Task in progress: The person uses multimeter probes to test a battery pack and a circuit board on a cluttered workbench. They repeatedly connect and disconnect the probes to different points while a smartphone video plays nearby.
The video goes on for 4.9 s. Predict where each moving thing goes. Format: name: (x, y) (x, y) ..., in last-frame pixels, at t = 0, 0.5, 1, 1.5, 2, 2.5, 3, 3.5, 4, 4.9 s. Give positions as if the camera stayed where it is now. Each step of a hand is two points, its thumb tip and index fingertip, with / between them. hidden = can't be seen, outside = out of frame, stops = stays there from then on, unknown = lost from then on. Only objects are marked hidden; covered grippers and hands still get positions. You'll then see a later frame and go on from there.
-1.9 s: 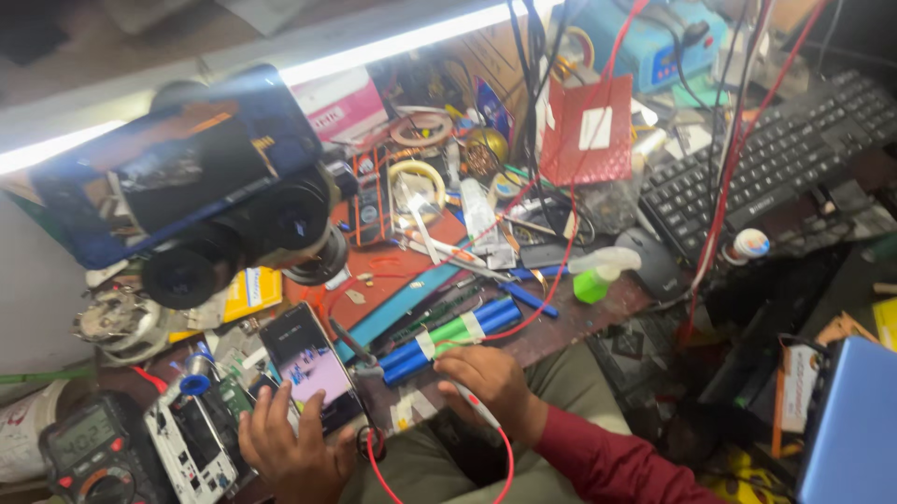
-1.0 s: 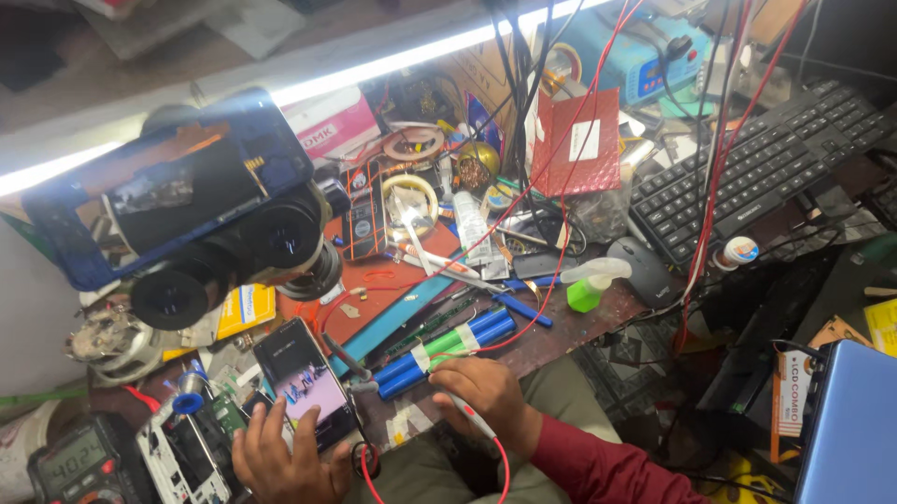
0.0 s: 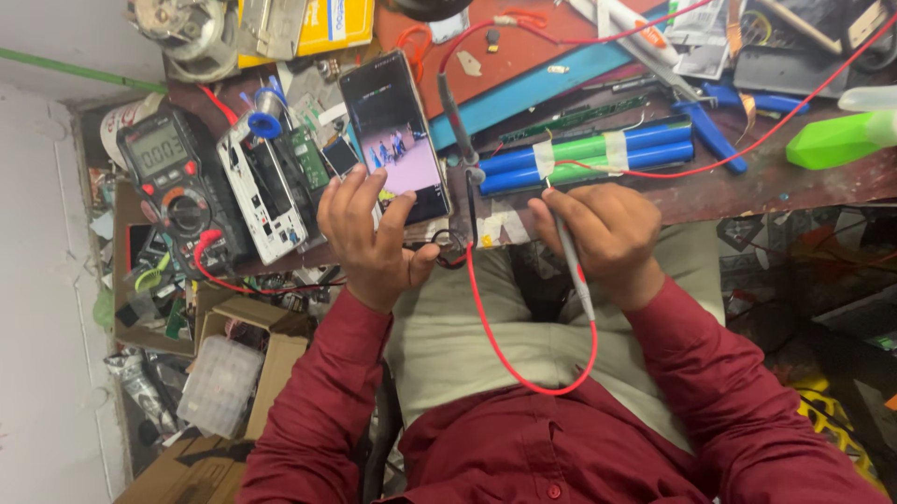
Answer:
grey multimeter probe with red lead: (573, 263) (551, 244) (537, 246) (552, 227) (585, 233) (586, 256) (607, 320) (453, 315) (406, 203) (421, 156)
grey multimeter probe with black lead: (475, 176) (475, 176) (475, 176) (475, 176) (475, 176) (475, 176) (475, 176) (475, 176) (458, 160) (427, 129)
left hand: (434, 245)/(406, 190) (427, 223)/(401, 174) (439, 208)/(395, 176) (456, 192)/(407, 160) (466, 186)/(417, 154) (460, 202)/(411, 173) (442, 273)/(411, 222) (485, 320)/(451, 274) (474, 204)/(424, 157) (472, 136)/(441, 95)
right hand: (536, 199)/(549, 193) (525, 189)/(534, 185) (516, 192)/(524, 188) (526, 178)/(535, 171) (547, 174)/(563, 168) (548, 194)/(561, 192) (536, 301)/(565, 279) (485, 308)/(500, 297) (526, 234)/(536, 221) (585, 182)/(586, 194)

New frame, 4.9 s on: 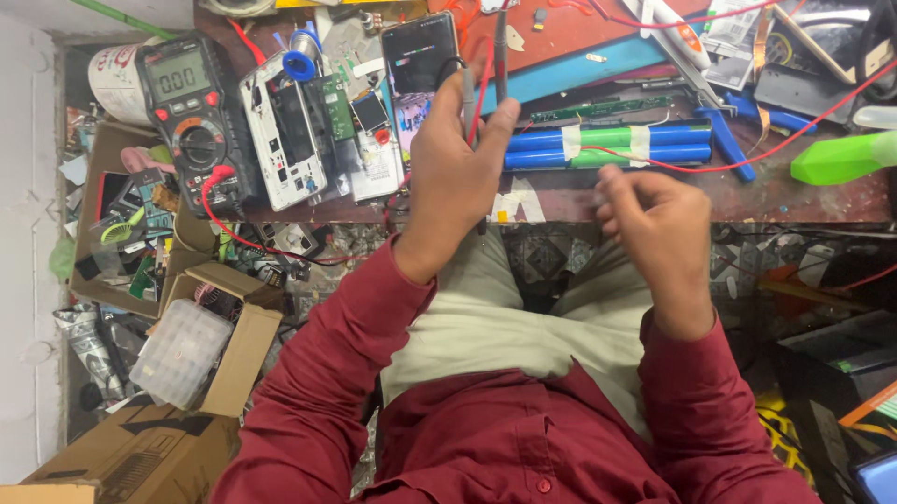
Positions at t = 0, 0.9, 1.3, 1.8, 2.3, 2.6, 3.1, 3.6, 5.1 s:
grey multimeter probe with red lead: (468, 105) (411, 342) hidden hidden hidden hidden (440, 338) (404, 342) (106, 258)
grey multimeter probe with black lead: (467, 87) hidden hidden (484, 337) (484, 337) (484, 337) (484, 337) (484, 337) (839, 440)
thin red wire with taped tip: (639, 161) (633, 137) (623, 152) (689, 175) (696, 177) (708, 172) (734, 170) (617, 155) (617, 155)
strip of masking tape: (572, 143) (572, 143) (572, 143) (571, 138) (576, 125) stops
left hand: (514, 100)/(486, 54) (481, 369)/(493, 327) (544, 269)/(543, 239) (556, 177)/(563, 142) (581, 158)/(578, 156) (587, 143)/(586, 139) (585, 109)/(587, 101) (436, 381)/(443, 354) (97, 222)/(116, 209)
right hand: (606, 172)/(601, 187) (654, 135)/(662, 117) (595, 150)/(609, 140) (651, 152)/(665, 155) (664, 153)/(686, 148) (678, 145)/(696, 143) (709, 144)/(700, 123) (618, 184)/(562, 196) (811, 302)/(851, 304)

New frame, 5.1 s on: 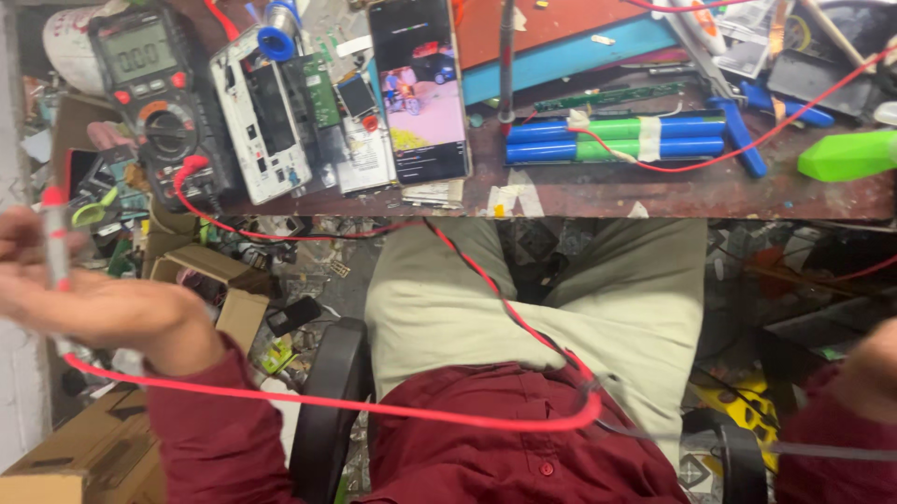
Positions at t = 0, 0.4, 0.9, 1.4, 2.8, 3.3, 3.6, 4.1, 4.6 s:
grey multimeter probe with red lead: (57, 266) (447, 198) (470, 136) (487, 113) (514, 115) (509, 99) (509, 101) (515, 105) (519, 103)
grey multimeter probe with black lead: (834, 451) (719, 212) (680, 171) (661, 179) (665, 180) (669, 167) (676, 173) (665, 175) (669, 171)
left hand: (44, 225)/(67, 207) (472, 196)/(456, 175) (497, 150)/(468, 92) (507, 147)/(494, 79) (496, 154)/(525, 91) (537, 132)/(536, 83) (534, 137)/(539, 81) stops
right hand: (815, 312)/(853, 313) (685, 179)/(693, 117) (640, 161)/(644, 117) (625, 165)/(633, 123) (621, 156)/(664, 136) (636, 160)/(655, 146) (631, 156)/(651, 143) (614, 152)/(637, 142) (617, 149)/(642, 143)

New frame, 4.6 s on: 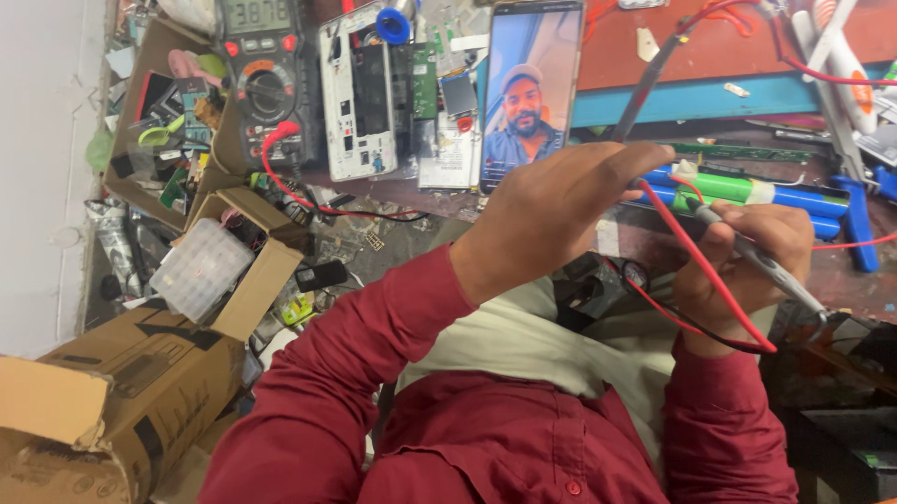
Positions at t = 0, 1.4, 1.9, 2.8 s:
grey multimeter probe with red lead: (639, 182) (639, 189) (659, 331) (474, 357)
grey multimeter probe with black lead: (760, 259) (756, 254) (751, 320) (588, 301)
left hand: (626, 194)/(662, 150) (624, 198)/(654, 166) (659, 335)/(703, 352) (471, 371)/(464, 349)
right hand: (709, 223)/(737, 221) (711, 215)/(732, 219) (713, 282)/(754, 281) (581, 290)/(600, 295)

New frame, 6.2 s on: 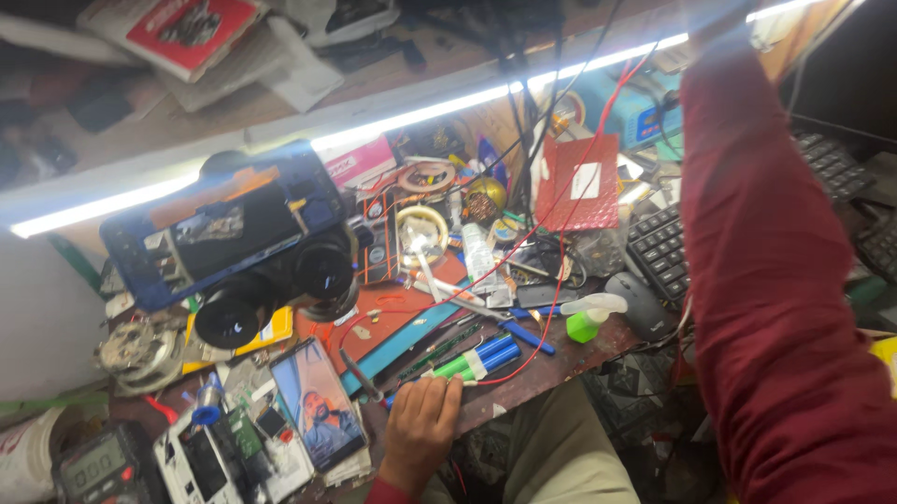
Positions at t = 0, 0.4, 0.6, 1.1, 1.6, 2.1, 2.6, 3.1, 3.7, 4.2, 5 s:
thin red wire with taped tip: (472, 382) (472, 382) (474, 377) (476, 367) (467, 374) (466, 374) (465, 374) (464, 375) (453, 380) stops
left hand: (452, 400)/(457, 374) (453, 403)/(459, 378) (456, 403)/(451, 386) (442, 426)/(448, 415) (461, 414)/(447, 405) (453, 418)/(446, 405) (454, 417)/(448, 404) (453, 415)/(446, 403) (453, 406)/(431, 388) stops

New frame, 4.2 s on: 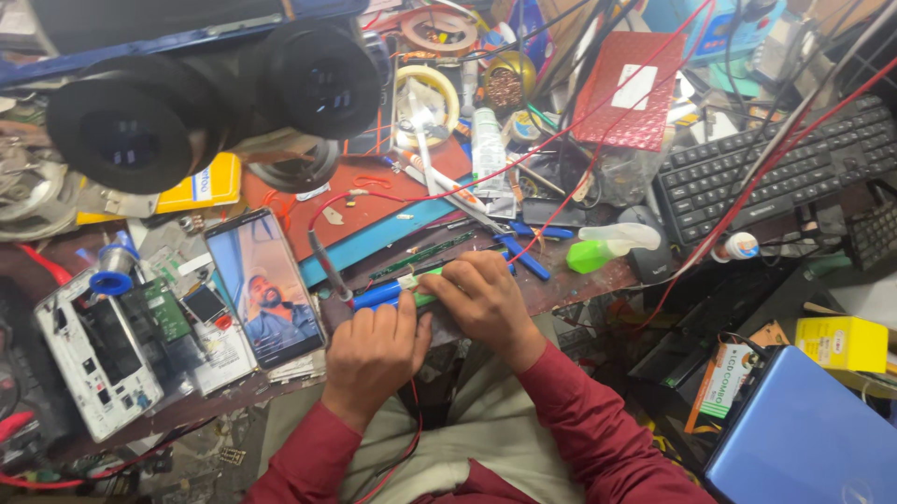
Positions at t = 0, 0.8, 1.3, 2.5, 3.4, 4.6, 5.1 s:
right hand: (433, 295)/(423, 275) (436, 294)/(424, 282) (437, 295)/(423, 283) (440, 274)/(437, 280) (431, 281)/(421, 291) (426, 305)/(414, 293) (426, 307)/(415, 295)

